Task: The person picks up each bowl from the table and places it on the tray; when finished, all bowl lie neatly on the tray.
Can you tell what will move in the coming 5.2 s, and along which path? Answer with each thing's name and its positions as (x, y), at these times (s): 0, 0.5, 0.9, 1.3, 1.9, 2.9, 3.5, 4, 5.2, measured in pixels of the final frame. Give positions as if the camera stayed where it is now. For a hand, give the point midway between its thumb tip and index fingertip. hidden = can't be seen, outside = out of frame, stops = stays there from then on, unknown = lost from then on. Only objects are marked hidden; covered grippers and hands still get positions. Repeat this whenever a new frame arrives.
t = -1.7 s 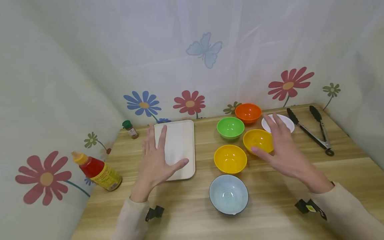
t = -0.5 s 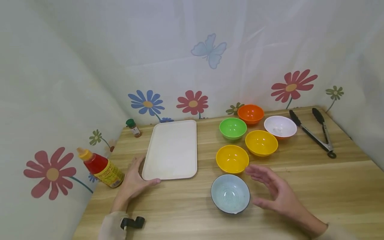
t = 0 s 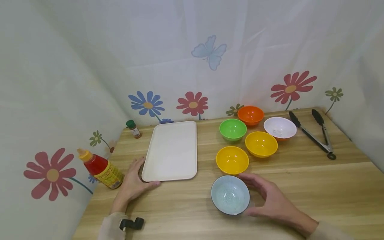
light blue bowl: (230, 195) (230, 195) (231, 195) (232, 196) (234, 196) (214, 154) (194, 129) (181, 118) (163, 111)
right hand: (235, 189) (231, 191) (231, 191) (231, 191) (233, 191) (214, 152) (195, 128) (182, 117) (164, 110)

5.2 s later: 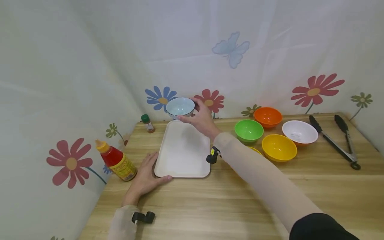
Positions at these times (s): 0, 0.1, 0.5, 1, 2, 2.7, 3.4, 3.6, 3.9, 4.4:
light blue bowl: (181, 108) (180, 109) (178, 114) (176, 123) stops
right hand: (180, 107) (179, 108) (178, 113) (177, 121) (178, 124) (181, 118) (197, 92) (203, 88) (216, 86) (245, 107)

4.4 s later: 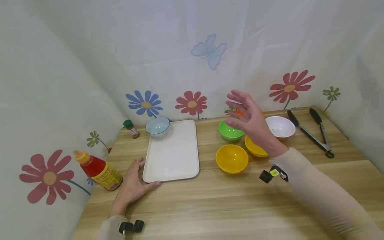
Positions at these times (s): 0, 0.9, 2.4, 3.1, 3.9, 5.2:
yellow bowl: (232, 159) (232, 159) (229, 158) (218, 140) (199, 121) (188, 114)
right hand: (225, 106) (231, 146) (224, 156) (214, 139) (196, 121) (186, 113)

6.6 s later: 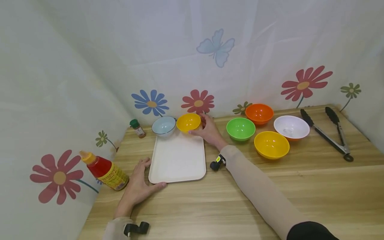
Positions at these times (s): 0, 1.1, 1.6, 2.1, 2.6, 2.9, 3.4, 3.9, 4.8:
right hand: (191, 122) (197, 105) (204, 97) (237, 92) (278, 88) (299, 90) (302, 105) (294, 117) (288, 125)

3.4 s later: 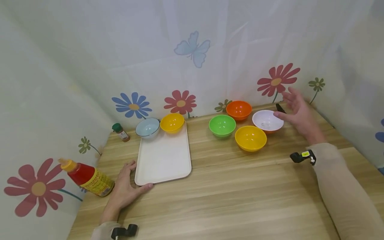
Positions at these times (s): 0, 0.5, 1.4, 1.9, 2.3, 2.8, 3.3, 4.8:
white and orange bowl: (268, 121) (268, 121) (268, 120) (270, 113) (263, 106) (247, 105) (227, 107) (168, 125)
right hand: (275, 100) (270, 112) (266, 120) (267, 113) (260, 106) (245, 105) (226, 108) (170, 125)

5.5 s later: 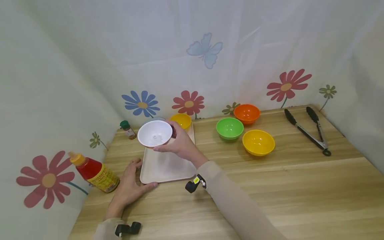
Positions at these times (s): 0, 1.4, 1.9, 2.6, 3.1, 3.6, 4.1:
white and orange bowl: (155, 135) (152, 147) stops
right hand: (157, 133) (155, 146) (153, 145) (156, 135) (160, 119) (192, 104) (222, 98)

